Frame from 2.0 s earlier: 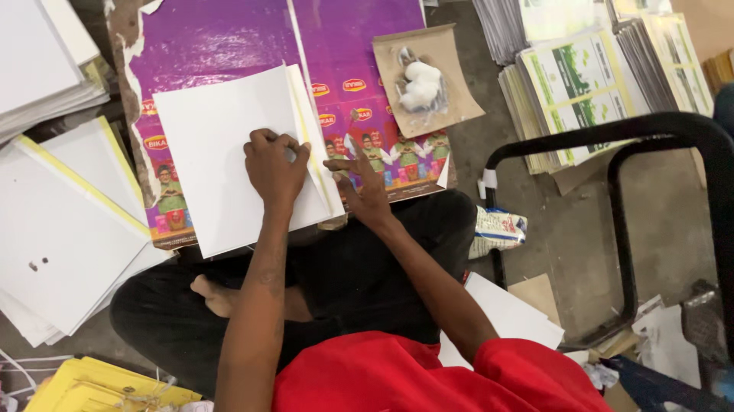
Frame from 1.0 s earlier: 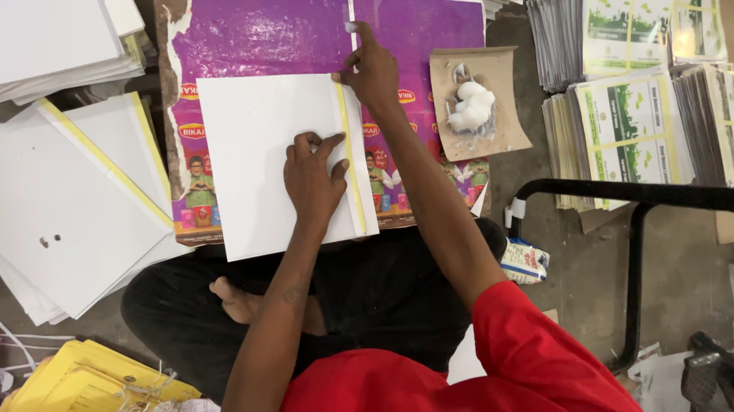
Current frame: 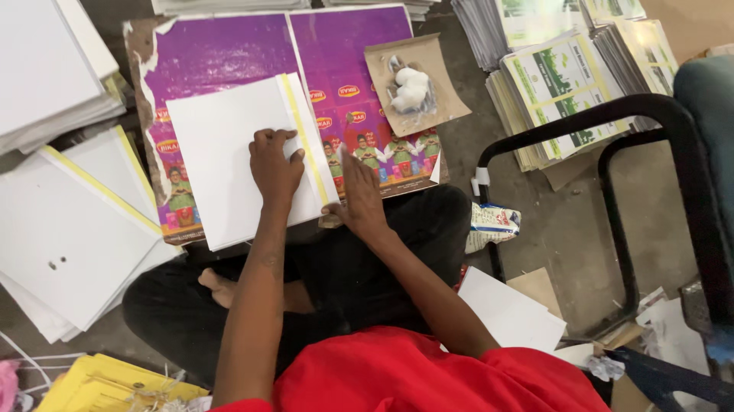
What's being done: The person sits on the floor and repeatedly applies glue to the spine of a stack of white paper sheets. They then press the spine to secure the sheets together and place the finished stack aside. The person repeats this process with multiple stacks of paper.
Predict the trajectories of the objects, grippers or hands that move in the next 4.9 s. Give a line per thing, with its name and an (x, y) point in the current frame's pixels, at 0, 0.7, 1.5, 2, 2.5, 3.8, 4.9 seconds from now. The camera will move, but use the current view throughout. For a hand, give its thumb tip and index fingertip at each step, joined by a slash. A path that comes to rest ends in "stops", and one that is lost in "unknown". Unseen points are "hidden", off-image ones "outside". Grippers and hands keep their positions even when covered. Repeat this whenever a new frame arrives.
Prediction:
white paper sheet with yellow strip: (248, 160) (242, 163) (109, 176) (66, 214) stops
white paper sheet with yellow strip: hidden hidden (250, 166) (242, 160) (243, 165) (234, 164) (237, 157)
left hand: (302, 155)/(293, 136) (208, 186)/(177, 184) (169, 200)/(147, 188) (280, 157)/(280, 149) (282, 155)/(279, 147) (316, 158)/(268, 143) (301, 158)/(282, 153)
right hand: (326, 214)/(346, 152) (349, 222)/(387, 174) (361, 213)/(379, 173) (333, 151)/(330, 121) (303, 99)/(287, 82) (350, 215)/(339, 190) (310, 162)/(334, 112)

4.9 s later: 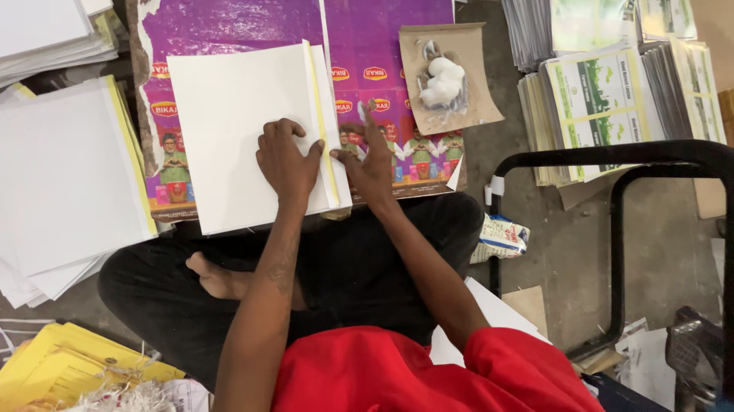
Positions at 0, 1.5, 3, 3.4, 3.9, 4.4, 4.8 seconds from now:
white paper sheet with yellow strip: (252, 137) (257, 143) (75, 177) stops
left hand: (321, 145)/(301, 139) (316, 148)/(308, 127) (299, 143)/(303, 121) (300, 147)/(306, 125) (299, 146)/(306, 123) (340, 152)/(305, 125) (339, 145)/(308, 123)
right hand: (331, 151)/(364, 100) (330, 213)/(367, 146) (376, 108)/(351, 71) (360, 69)/(311, 49) (365, 157)/(329, 146) (385, 224)/(352, 205) (388, 205)/(389, 173)

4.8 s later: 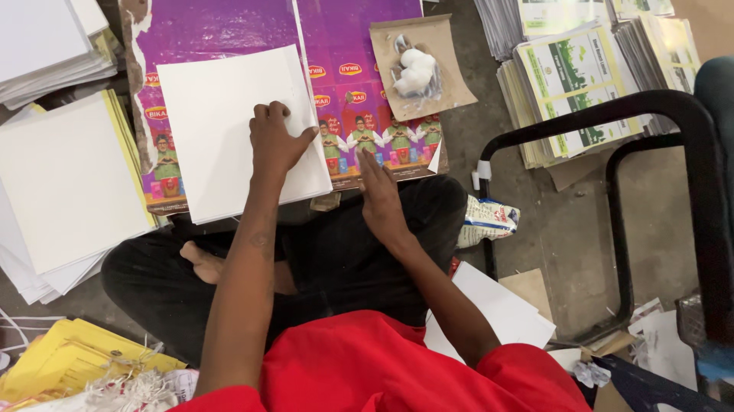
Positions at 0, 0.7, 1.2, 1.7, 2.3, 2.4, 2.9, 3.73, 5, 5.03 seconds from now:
white paper sheet with yellow strip: (245, 133) (243, 131) (241, 130) (237, 128) (250, 134) (251, 133) (246, 132) (255, 126) (77, 188) (64, 185)
left hand: (316, 134)/(285, 116) (316, 134)/(287, 114) (313, 128)/(289, 124) (307, 128)/(282, 119) (303, 132)/(293, 102) (303, 132)/(295, 103) (302, 135)/(295, 111) (289, 115)/(275, 94) (43, 235)/outside (43, 235)/outside
right hand: (364, 185)/(359, 152) (320, 150)/(340, 111) (311, 147)/(336, 100) (314, 133)/(345, 83) (293, 60)/(320, 6) (294, 61)/(319, 4) (311, 154)/(341, 84) (326, 203)/(361, 146) (450, 105)/(447, 70) (450, 103)/(444, 71)

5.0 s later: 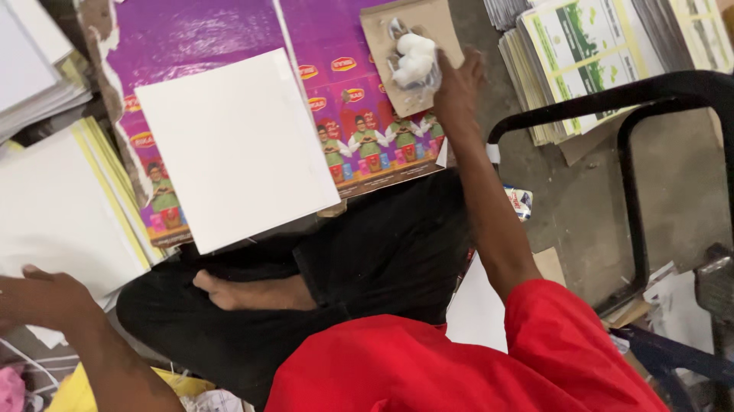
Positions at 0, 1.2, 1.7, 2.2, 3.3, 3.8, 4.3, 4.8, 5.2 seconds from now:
left hand: (37, 272)/outside (272, 132)/(270, 117) (270, 142)/(273, 117) (267, 140)/(270, 117) (298, 137)/(267, 123) (295, 144)/(269, 124) (292, 132)/(266, 124) (287, 116)/(267, 127) (279, 119)/(263, 121)
right hand: (448, 88)/(440, 53) (317, 104)/(305, 78) (290, 68)/(275, 53) (337, 171)/(306, 163) (352, 195)/(346, 168) (337, 152)/(348, 104) (288, 136)/(318, 57) (306, 147)/(342, 82) (277, 94)/(309, 21)

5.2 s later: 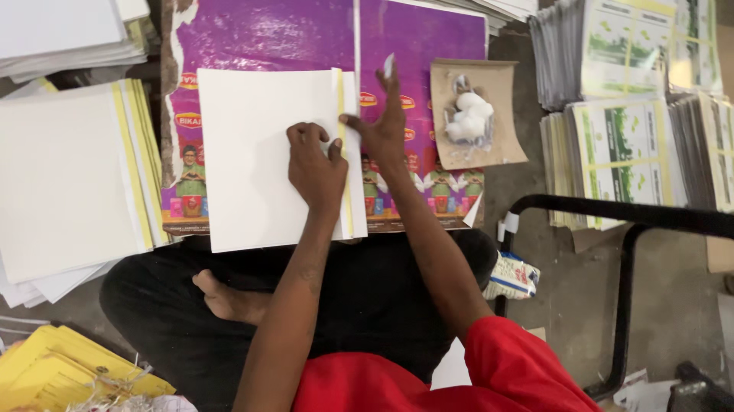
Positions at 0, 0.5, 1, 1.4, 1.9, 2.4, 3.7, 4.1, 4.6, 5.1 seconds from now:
white paper sheet with yellow strip: (279, 158) (276, 161) (283, 170) (285, 184) (289, 177) (287, 168) (77, 200) stops
left hand: (338, 143)/(324, 142) (333, 145)/(335, 129) (333, 152)/(339, 131) (336, 152)/(340, 133) (358, 193)/(338, 129) (346, 189)/(342, 131) (42, 212)/outside (329, 170)/(334, 150) (327, 180)/(338, 157) (326, 178)/(339, 156)
right hand: (340, 117)/(393, 61) (336, 95)/(375, 29) (345, 174)/(395, 116) (346, 232)/(404, 178) (365, 250)/(430, 206) (372, 242)/(442, 205) (372, 245)/(418, 204) (393, 199)/(404, 155) (356, 107)/(350, 75) (372, 180)/(350, 162)

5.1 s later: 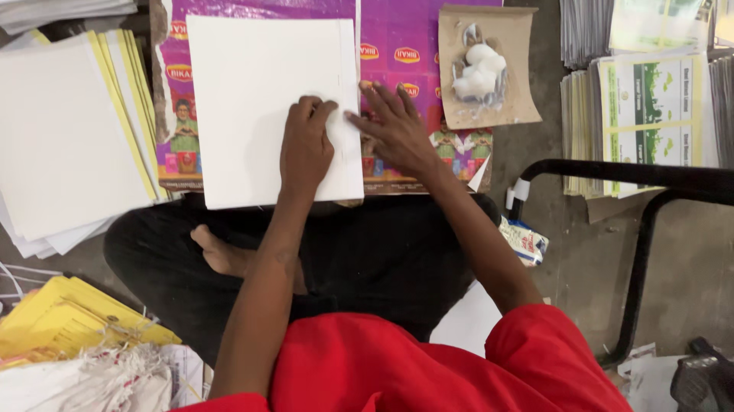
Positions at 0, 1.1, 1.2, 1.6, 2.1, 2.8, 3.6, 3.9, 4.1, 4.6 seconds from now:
white paper sheet with yellow strip: (276, 111) (281, 122) (277, 122) (276, 119) (273, 116) (276, 114) (279, 117) (286, 126) (289, 128) (268, 119)
left hand: (319, 128)/(332, 104) (346, 127)/(329, 114) (348, 128)/(330, 115) (350, 129)/(329, 115) (349, 121)/(326, 125) (340, 128)/(321, 116) (335, 130)/(340, 105) (342, 129)/(342, 110) (338, 128)/(340, 110) (240, 142)/(187, 121)
right hand: (369, 134)/(346, 114) (387, 175)/(409, 140) (376, 164)/(401, 125) (359, 145)/(389, 105) (342, 155)/(375, 115) (338, 75)/(394, 13) (349, 142)/(395, 75) (355, 196)/(402, 137) (359, 200)/(391, 146) (376, 213)/(420, 167)

